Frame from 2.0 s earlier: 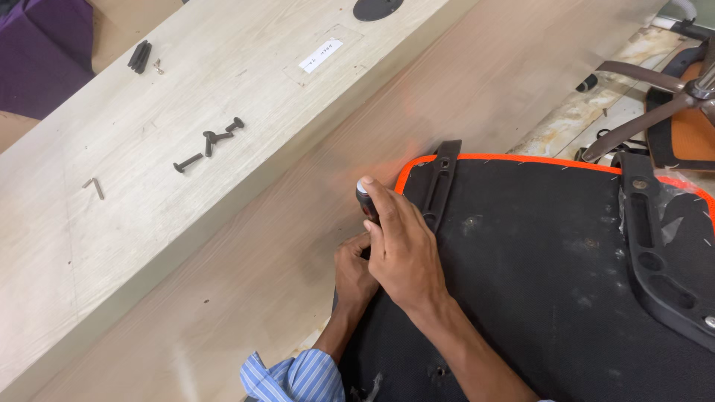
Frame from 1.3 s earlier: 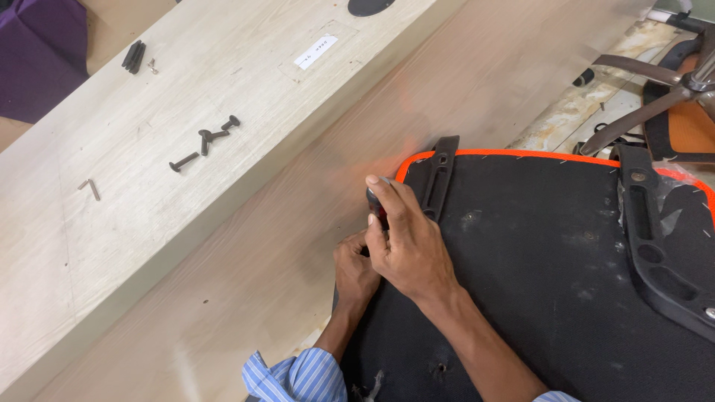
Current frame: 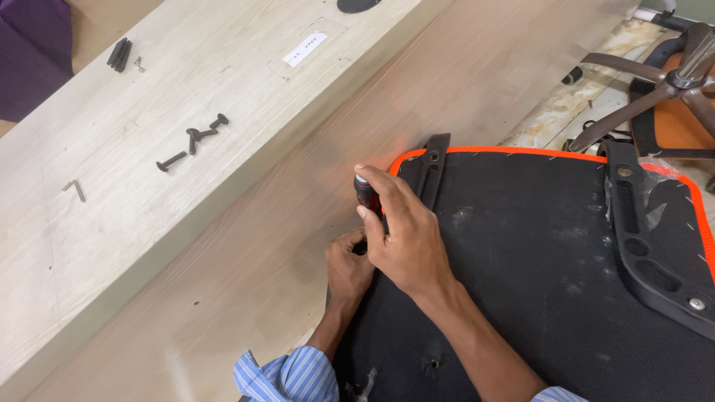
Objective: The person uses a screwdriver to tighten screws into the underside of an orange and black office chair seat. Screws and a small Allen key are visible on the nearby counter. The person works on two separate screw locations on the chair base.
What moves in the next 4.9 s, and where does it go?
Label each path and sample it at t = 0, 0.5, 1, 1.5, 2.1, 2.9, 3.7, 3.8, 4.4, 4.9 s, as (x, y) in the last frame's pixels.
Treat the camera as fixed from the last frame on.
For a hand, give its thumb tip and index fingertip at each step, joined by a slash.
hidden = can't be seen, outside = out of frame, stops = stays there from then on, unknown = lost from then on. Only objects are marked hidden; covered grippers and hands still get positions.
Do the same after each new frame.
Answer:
black and orange screwdriver: (371, 204) (373, 205) (376, 209) (379, 204) (376, 202) (373, 210) (375, 211) (375, 210) (391, 197) (381, 205)
right hand: (358, 209)/(363, 164) (360, 207)/(367, 165) (347, 215)/(367, 167) (360, 206)/(378, 164) (363, 206)/(370, 167) (348, 212)/(370, 174) (348, 219)/(366, 169) (354, 209)/(367, 171) (375, 195)/(391, 159) (357, 211)/(382, 169)

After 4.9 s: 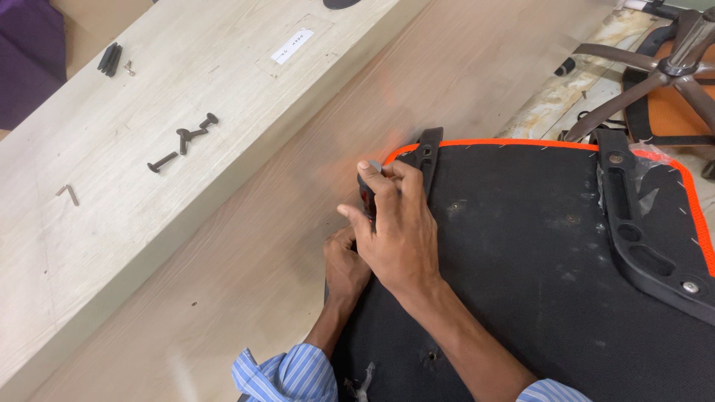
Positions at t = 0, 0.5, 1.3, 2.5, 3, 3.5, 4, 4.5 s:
black and orange screwdriver: (369, 202) (364, 207) (359, 203) (364, 208) (365, 208) (355, 211) (354, 209) (366, 204)
right hand: (345, 209)/(368, 166) (337, 213)/(354, 169) (348, 208)/(344, 167) (340, 211)/(357, 172) (337, 214)/(353, 171) (333, 222)/(341, 175) (332, 222)/(341, 171) (344, 211)/(357, 163)

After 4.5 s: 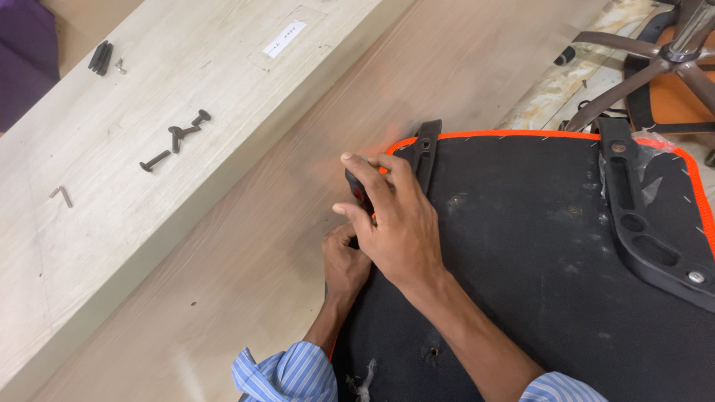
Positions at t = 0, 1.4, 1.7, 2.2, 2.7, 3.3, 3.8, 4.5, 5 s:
black and orange screwdriver: (362, 199) (356, 207) (359, 206) (357, 206) (354, 197) (345, 209) (348, 206) (351, 208) (340, 211)
right hand: (340, 206)/(351, 157) (327, 212)/(348, 173) (344, 204)/(347, 169) (333, 209)/(344, 168) (341, 201)/(338, 170) (324, 216)/(327, 182) (324, 219)/(332, 171) (323, 220)/(336, 173) (311, 237)/(325, 184)

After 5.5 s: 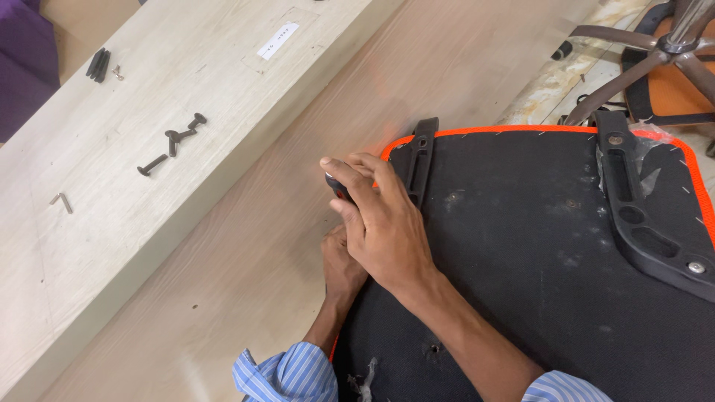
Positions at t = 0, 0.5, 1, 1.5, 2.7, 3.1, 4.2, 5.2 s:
black and orange screwdriver: (343, 195) (342, 193) (349, 196) (358, 197) (341, 210) (353, 205) (344, 202) (321, 199)
left hand: (377, 234)/(371, 235) (377, 234)/(369, 236) (376, 233)/(372, 232) (376, 233)/(373, 233) (376, 231)/(368, 228) (376, 232)/(376, 227) (373, 230)/(374, 217) (381, 230)/(375, 231)
right hand: (336, 203)/(329, 162) (335, 199)/(328, 164) (336, 196)/(337, 171) (335, 200)/(348, 170) (319, 216)/(338, 183) (337, 202)/(346, 171) (336, 206)/(337, 170) (315, 207)/(315, 179)

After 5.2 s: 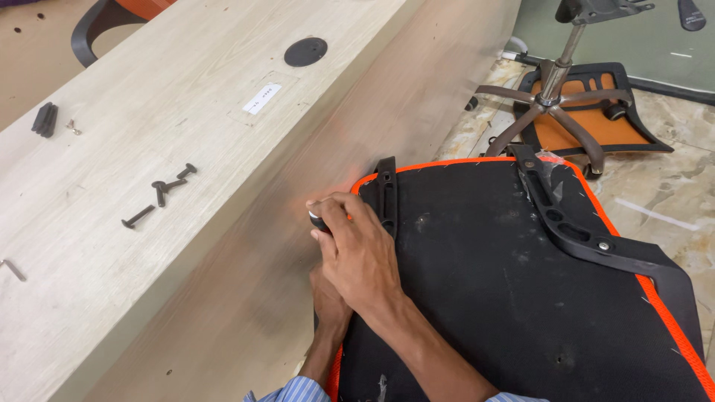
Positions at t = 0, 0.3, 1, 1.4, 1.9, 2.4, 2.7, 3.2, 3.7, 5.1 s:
black and orange screwdriver: (322, 226) (327, 228) (349, 217) (344, 218) (348, 216) (346, 224) (344, 206) (348, 194) (322, 211) (346, 220)
right hand: (316, 233)/(316, 208) (311, 238)/(319, 204) (333, 218)/(344, 190) (331, 232)/(328, 204) (329, 229)/(327, 200) (331, 237)/(323, 208) (324, 225)/(321, 187) (323, 221)/(333, 172) (321, 225)/(308, 189) (319, 220)/(338, 193)

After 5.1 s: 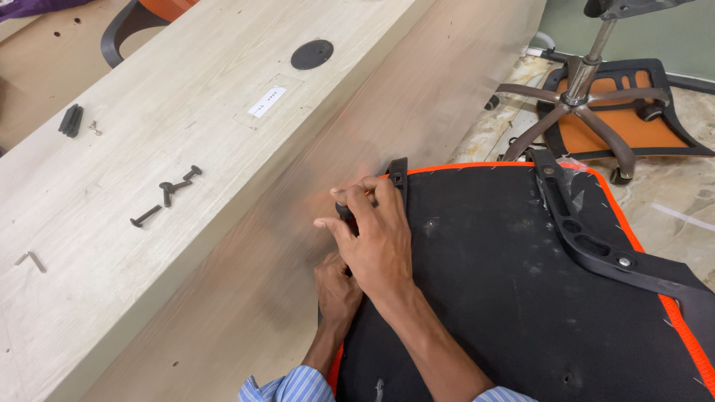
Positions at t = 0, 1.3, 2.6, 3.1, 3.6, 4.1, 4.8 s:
black and orange screwdriver: (349, 221) (313, 222) (335, 210) (333, 215) (339, 212) (340, 206) (343, 200)
left hand: (370, 260)/(362, 266) (365, 256)/(360, 258) (364, 258)/(360, 265) (370, 257)/(362, 264) (371, 256)/(363, 262) (359, 251)/(365, 249) (365, 247)/(363, 240)
right hand: (321, 221)/(340, 195) (310, 234)/(299, 203) (320, 215)/(320, 184) (318, 216)/(318, 186) (326, 221)/(331, 183) (336, 215)/(327, 185) (332, 210)/(332, 176)

